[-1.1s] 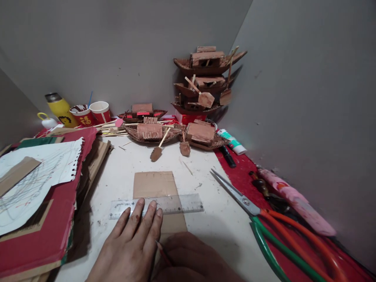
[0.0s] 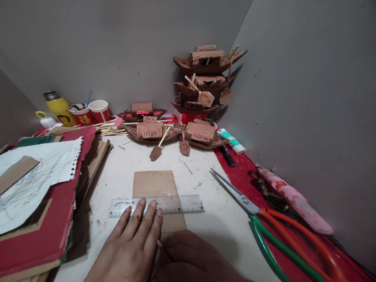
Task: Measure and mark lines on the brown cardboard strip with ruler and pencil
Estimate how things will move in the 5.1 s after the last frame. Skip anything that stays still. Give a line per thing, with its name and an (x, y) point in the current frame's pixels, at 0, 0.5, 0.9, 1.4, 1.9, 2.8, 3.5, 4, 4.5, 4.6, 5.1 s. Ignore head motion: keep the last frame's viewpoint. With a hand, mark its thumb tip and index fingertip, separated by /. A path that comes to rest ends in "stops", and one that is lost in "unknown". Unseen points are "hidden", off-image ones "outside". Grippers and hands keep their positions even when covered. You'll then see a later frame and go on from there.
clear plastic ruler: (156, 206) (157, 206) (159, 206) (159, 206) (158, 204) (147, 208) (156, 206) (159, 206) stops
red pencil: (164, 253) (165, 252) (164, 252) (165, 252) (164, 247) (196, 182) (163, 168) (178, 145) (170, 159) (169, 161) (163, 169)
left hand: (149, 257)/(162, 215) (148, 254)/(162, 215) (146, 247)/(165, 214) (147, 248)/(166, 215) (153, 264)/(165, 215) (166, 272)/(162, 215) (165, 271)/(164, 214) stops
right hand: outside/(156, 278) outside/(155, 278) outside/(156, 278) outside/(156, 277) outside/(156, 276) (167, 191)/(165, 194) (143, 180)/(147, 183) (156, 153)/(157, 158) (151, 168)/(154, 172) (150, 171)/(153, 175) (147, 183)/(149, 187)

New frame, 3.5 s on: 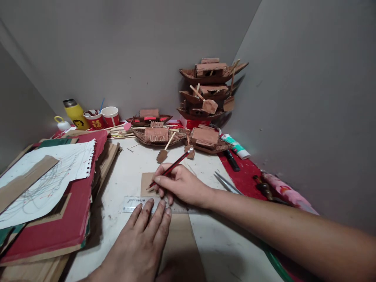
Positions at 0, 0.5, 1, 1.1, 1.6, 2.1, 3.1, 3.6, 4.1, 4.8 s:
red pencil: (170, 168) (185, 148) (178, 161) (177, 163) (171, 170) (163, 174) (169, 175) (180, 178) (185, 176) (189, 177)
right hand: (152, 179)/(156, 182) (165, 155)/(166, 159) (160, 168)/(162, 172) (158, 171)/(162, 174) (156, 182)/(157, 186) (151, 190)/(151, 194) (165, 192)/(169, 197) (176, 192)/(179, 198) (182, 189)/(187, 195) (175, 189)/(177, 197)

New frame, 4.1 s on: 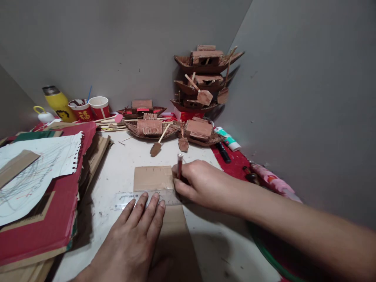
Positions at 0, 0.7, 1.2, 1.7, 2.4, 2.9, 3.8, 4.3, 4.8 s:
clear plastic ruler: (158, 199) (157, 199) (158, 197) (161, 212) (162, 229) (168, 275) (176, 237) (159, 209) (161, 208)
red pencil: (179, 168) (183, 169) (203, 170) (219, 212) (207, 229) (221, 259) (255, 225) (206, 209) (209, 217)
left hand: (165, 255)/(166, 208) (163, 255)/(166, 209) (166, 255)/(164, 206) (168, 260)/(166, 224) (142, 207)/(133, 178) (148, 248)/(134, 229) (135, 231)/(125, 248) (167, 264)/(166, 216) (170, 266)/(166, 216)
right hand: (176, 182)/(181, 188) (169, 182)/(171, 190) (185, 178)/(183, 187) (194, 201)/(188, 184) (197, 242)/(184, 215) (213, 278)/(190, 250) (226, 218)/(215, 206) (197, 207)/(189, 192) (198, 211)/(189, 199)

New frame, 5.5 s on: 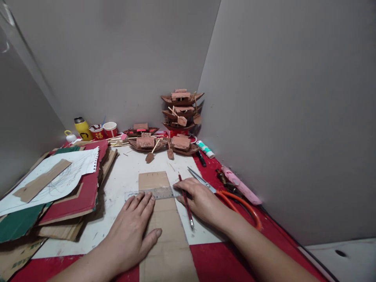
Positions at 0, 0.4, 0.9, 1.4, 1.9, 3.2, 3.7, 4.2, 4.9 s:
clear plastic ruler: (153, 194) (152, 194) (152, 195) (151, 196) hidden (151, 195) (154, 194) (157, 199) (164, 198)
red pencil: (186, 201) (185, 201) (191, 176) (152, 175) (150, 173) (159, 170) (172, 168) (197, 173) (199, 216)
right hand: (180, 197)/(172, 190) (179, 197)/(172, 190) (170, 171)/(162, 174) (143, 182)/(145, 184) (141, 182)/(144, 184) (156, 182)/(155, 183) (170, 181)/(170, 182) (180, 171)/(176, 177) (187, 214)/(183, 212)

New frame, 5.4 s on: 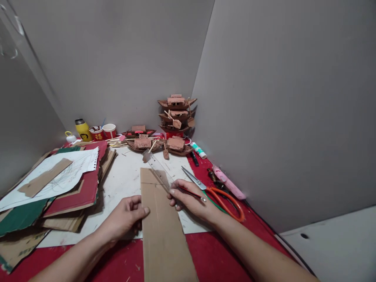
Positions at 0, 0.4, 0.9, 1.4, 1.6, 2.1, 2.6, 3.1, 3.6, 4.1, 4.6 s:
clear plastic ruler: (161, 176) (184, 154) (164, 153) (173, 157) (173, 156) (158, 189) (163, 179) (152, 178) (151, 180) stops
red pencil: (189, 193) (212, 185) (203, 197) (203, 190) (205, 190) (198, 194) (199, 185) (197, 186) (190, 191) (191, 190) (201, 185)
long brown cardboard strip: (162, 221) (159, 204) (158, 208) (155, 212) (157, 214) (159, 217) stops
left hand: (153, 207)/(154, 200) (146, 202)/(148, 190) (147, 200)/(154, 191) (145, 194)/(149, 191) (146, 193)/(145, 183) (141, 194)/(147, 174) (146, 180)/(146, 184) (143, 175)/(147, 175) (146, 176)/(147, 177) stops
right hand: (170, 188)/(172, 192) (188, 169)/(186, 171) (174, 186)/(177, 187) (181, 173)/(179, 176) (183, 173)/(180, 171) (175, 191)/(171, 190) (181, 177)/(179, 176) (182, 173)/(177, 168) (176, 182)/(172, 177) (177, 179)/(173, 175) (187, 169)/(173, 174)

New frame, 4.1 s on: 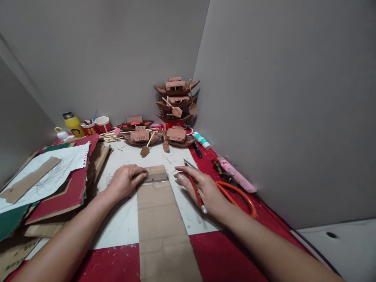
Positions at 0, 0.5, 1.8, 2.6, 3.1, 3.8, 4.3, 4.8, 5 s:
clear plastic ruler: (150, 178) (148, 178) (144, 180) (144, 180) (144, 170) (143, 166) (142, 166) (136, 167) (140, 166)
red pencil: (195, 187) (207, 182) (175, 179) (179, 178) (200, 169) (199, 168) (192, 172) (193, 173) (195, 176)
left hand: (146, 174)/(148, 175) (145, 174)/(148, 176) (146, 176)/(147, 177) (145, 176)/(148, 177) (139, 170)/(143, 166) (137, 170)/(141, 164) (138, 170)/(140, 164) (131, 166)/(131, 158) (136, 168)/(137, 162)
right hand: (178, 176)/(173, 171) (190, 165)/(173, 170) (155, 182)/(159, 186) (157, 178)/(161, 182) (174, 163)/(176, 166) (174, 165)/(175, 168) (168, 170)/(170, 174) (173, 164)/(170, 168) (176, 162)/(173, 163)

